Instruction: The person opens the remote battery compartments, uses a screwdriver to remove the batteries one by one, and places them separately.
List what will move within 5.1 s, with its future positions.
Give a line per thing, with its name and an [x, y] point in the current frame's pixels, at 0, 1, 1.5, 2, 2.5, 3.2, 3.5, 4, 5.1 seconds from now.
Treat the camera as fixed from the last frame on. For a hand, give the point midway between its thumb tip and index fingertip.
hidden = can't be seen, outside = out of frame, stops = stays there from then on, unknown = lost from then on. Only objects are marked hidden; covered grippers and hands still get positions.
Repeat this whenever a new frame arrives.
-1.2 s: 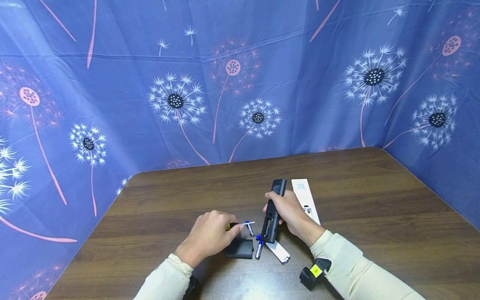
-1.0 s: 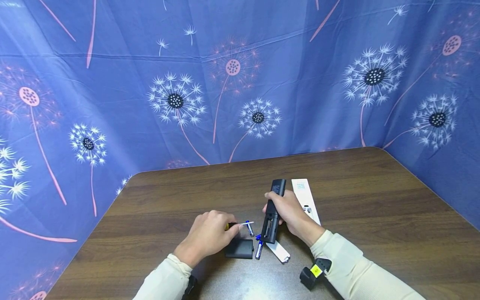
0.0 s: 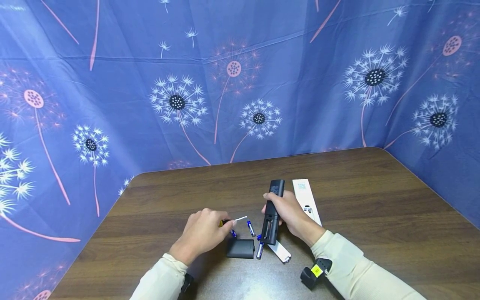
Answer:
yellow-handled screwdriver: [223, 223] [211, 218] [206, 225] stops
left hand: [238, 225] [224, 220] [218, 223] [216, 222] [214, 220] [212, 218] stops

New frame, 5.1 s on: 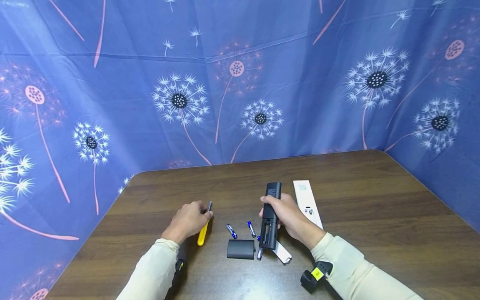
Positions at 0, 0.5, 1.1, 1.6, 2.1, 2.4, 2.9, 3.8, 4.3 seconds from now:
black remote control: [271, 215] [269, 214] [266, 210] [261, 205] [257, 199] [254, 195] [252, 193] [244, 196] [242, 199]
left hand: [212, 215] [212, 219] [211, 226] stops
right hand: [266, 201] [265, 202] [262, 197] [258, 192] [254, 185] [251, 182] [248, 179] [244, 179] [245, 187]

